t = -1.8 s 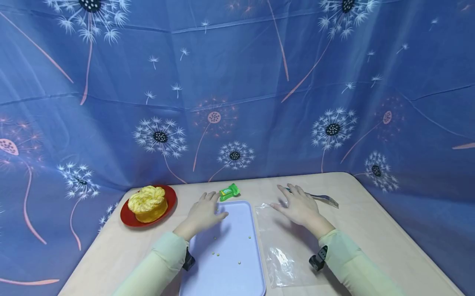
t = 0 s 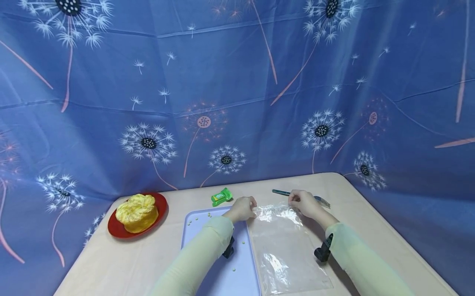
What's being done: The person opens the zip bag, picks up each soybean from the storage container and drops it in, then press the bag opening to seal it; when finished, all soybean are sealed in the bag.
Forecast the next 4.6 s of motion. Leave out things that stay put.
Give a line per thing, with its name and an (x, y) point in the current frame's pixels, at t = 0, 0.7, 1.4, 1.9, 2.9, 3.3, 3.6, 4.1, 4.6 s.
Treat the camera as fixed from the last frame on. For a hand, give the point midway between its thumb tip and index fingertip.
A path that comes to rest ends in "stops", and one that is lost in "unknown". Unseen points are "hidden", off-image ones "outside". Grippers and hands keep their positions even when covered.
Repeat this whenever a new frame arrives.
left hand: (260, 215) (258, 213) (274, 209) (274, 212) (275, 216) (277, 214) (279, 217) (281, 228) (281, 227)
right hand: (295, 205) (284, 205) (283, 207) (283, 208) (281, 208) (280, 208) (282, 207) (286, 202) (287, 208)

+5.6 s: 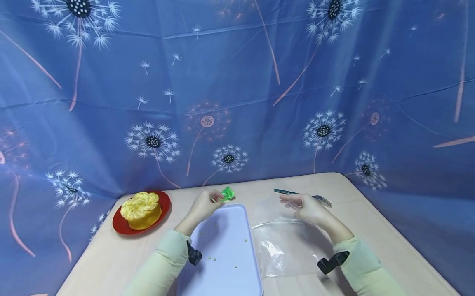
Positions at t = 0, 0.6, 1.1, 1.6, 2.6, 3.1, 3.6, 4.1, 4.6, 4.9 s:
left hand: (228, 204) (216, 215) (215, 213) (239, 202) (275, 198) (242, 196) (219, 212) (218, 216) (238, 201) (261, 195)

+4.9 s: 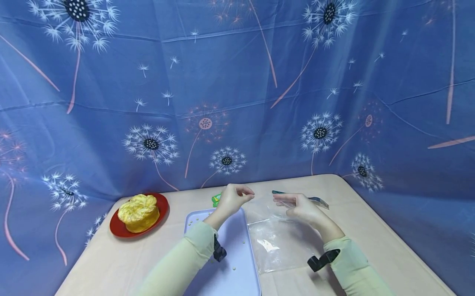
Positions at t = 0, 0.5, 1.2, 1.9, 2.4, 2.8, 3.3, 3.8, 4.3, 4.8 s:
left hand: (258, 197) (275, 204) (247, 192) (213, 208) (213, 214) (213, 216) (230, 206) (263, 199) (269, 202) (240, 196)

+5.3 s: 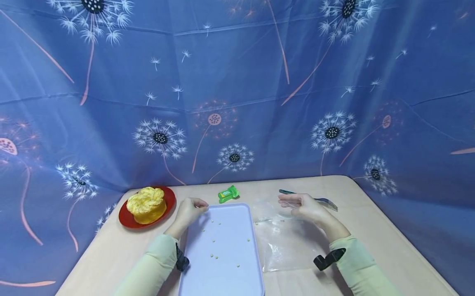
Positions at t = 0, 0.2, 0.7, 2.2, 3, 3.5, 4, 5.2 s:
left hand: (211, 209) (209, 212) (207, 215) (277, 197) (209, 204) (200, 213) (202, 215) (274, 195)

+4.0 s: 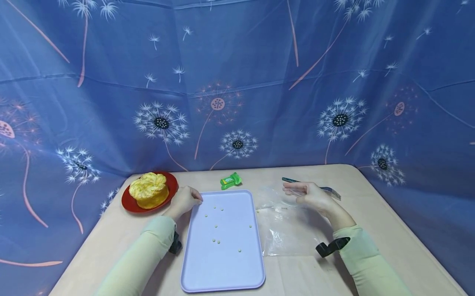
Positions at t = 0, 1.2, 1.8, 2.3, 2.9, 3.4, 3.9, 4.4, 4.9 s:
left hand: (204, 203) (278, 185) (259, 179) (224, 191) (204, 204) (204, 203) (233, 190) (273, 186) (280, 185)

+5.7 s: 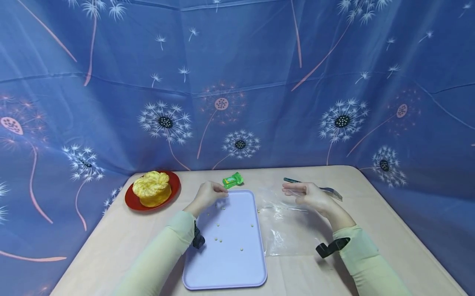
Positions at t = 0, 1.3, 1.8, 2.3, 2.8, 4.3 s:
left hand: (231, 195) (232, 197) (260, 186) (277, 189) (283, 191) (229, 210)

